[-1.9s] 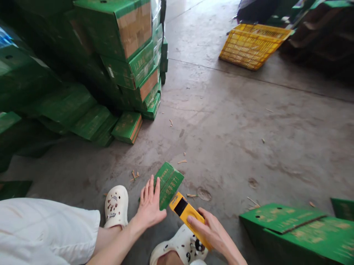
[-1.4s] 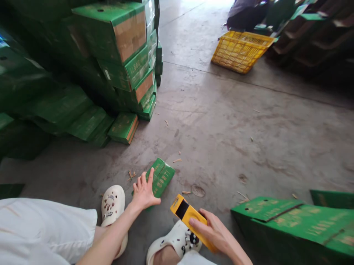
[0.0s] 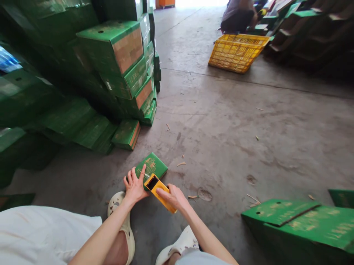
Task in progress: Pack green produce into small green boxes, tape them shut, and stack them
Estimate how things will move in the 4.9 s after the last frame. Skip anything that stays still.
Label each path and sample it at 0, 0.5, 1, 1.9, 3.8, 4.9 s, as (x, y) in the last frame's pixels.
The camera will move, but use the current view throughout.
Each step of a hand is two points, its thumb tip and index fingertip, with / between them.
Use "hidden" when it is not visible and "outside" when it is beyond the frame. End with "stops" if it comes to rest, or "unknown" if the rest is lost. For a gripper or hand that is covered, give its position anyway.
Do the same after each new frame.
yellow tape dispenser: (160, 192) (187, 220) (192, 223) (174, 199) (191, 199) (196, 203)
small green cardboard box: (149, 172) (172, 189) (162, 183) (159, 172) (170, 175) (119, 128)
left hand: (147, 189)/(143, 166) (172, 209)/(166, 182) (156, 190)/(155, 169) (158, 190)/(152, 164) (163, 200)/(158, 166) (124, 139)/(114, 129)
right hand: (157, 189)/(165, 195) (187, 217)/(195, 226) (192, 221)/(200, 229) (173, 196)/(181, 203) (184, 191)/(198, 201) (197, 196)/(201, 209)

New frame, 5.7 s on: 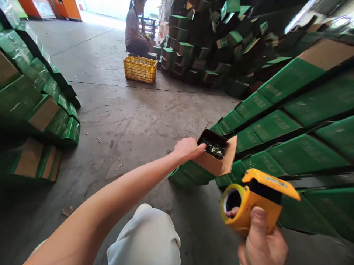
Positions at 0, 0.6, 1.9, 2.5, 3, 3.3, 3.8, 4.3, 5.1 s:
yellow tape dispenser: (257, 202) hidden (128, 171) (130, 173) (132, 178) (132, 179) (132, 180) (129, 177) (124, 173)
small green cardboard box: (178, 152) (176, 152) (105, 202) (101, 201) (104, 200) (103, 200) (101, 202) (104, 202) (98, 202)

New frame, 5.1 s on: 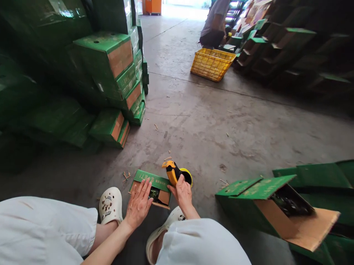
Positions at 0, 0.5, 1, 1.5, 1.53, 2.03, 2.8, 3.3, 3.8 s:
yellow tape dispenser: (177, 174) (177, 176) (173, 175) (169, 175) (169, 176) (157, 183) (153, 184) (150, 183) hidden
small green cardboard box: (151, 189) (152, 189) (151, 188) (153, 187) (152, 187) (153, 188) (145, 186) stops
left hand: (149, 196)/(152, 182) (154, 183)/(158, 173) (152, 205)/(156, 178) (153, 205)/(157, 181) (153, 205)/(157, 181) (154, 202)/(157, 178) (138, 172)/(142, 175) (134, 171)/(136, 175) (121, 172)/(123, 173)
right hand: (171, 184)/(181, 173) (167, 187)/(179, 175) (165, 186)/(173, 173) (168, 178)/(170, 177) (167, 177)/(168, 178) (155, 183)/(160, 186) (151, 184)/(156, 186) (148, 183)/(155, 186) unknown

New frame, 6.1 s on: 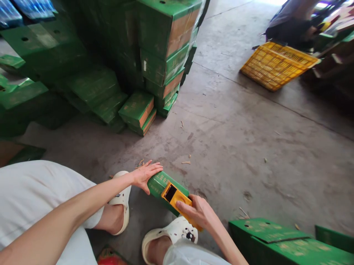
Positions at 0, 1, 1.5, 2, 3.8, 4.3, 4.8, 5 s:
yellow tape dispenser: hidden (197, 218) (194, 216) (208, 235) (185, 212) (189, 212) stops
left hand: (150, 195)/(163, 170) (161, 201)/(172, 178) (162, 203)/(174, 180) (173, 212)/(184, 190) (175, 192)/(170, 193) (156, 163)/(154, 164) (162, 172)/(163, 167) (160, 170)/(161, 163)

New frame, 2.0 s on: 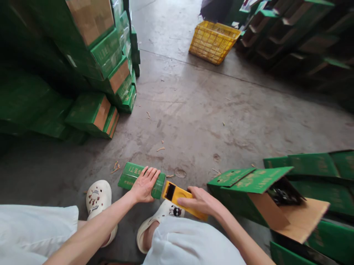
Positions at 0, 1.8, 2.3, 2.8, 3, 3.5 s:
yellow tape dispenser: (183, 199) (157, 189) (165, 188) (170, 187) (170, 187) (156, 181)
small green cardboard box: (142, 180) (142, 174) (142, 174) (146, 176) (146, 176) (140, 170)
left hand: (155, 194)/(160, 171) (146, 176)/(145, 178) (125, 157)/(126, 159) (138, 163)/(139, 159) (135, 163)/(136, 155) (136, 178)/(131, 157)
right hand: (180, 199)/(188, 201) (155, 190)/(161, 190) unknown

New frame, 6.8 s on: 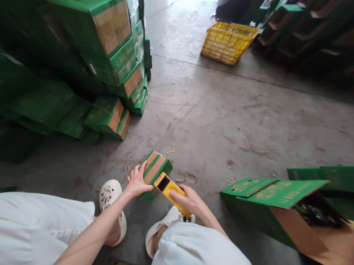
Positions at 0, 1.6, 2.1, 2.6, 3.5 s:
yellow tape dispenser: (171, 192) (186, 181) (178, 188) (248, 227) outside
small green cardboard box: (154, 173) (133, 147) hidden hidden hidden
small green cardboard box: (304, 213) (304, 213) (304, 213) (304, 213) (244, 197)
left hand: (151, 187)/(146, 163) (124, 147)/(117, 131) unknown
right hand: (172, 194)/(179, 199) (183, 176)/(191, 187) (176, 183)/(184, 193) (261, 232)/(241, 227) outside

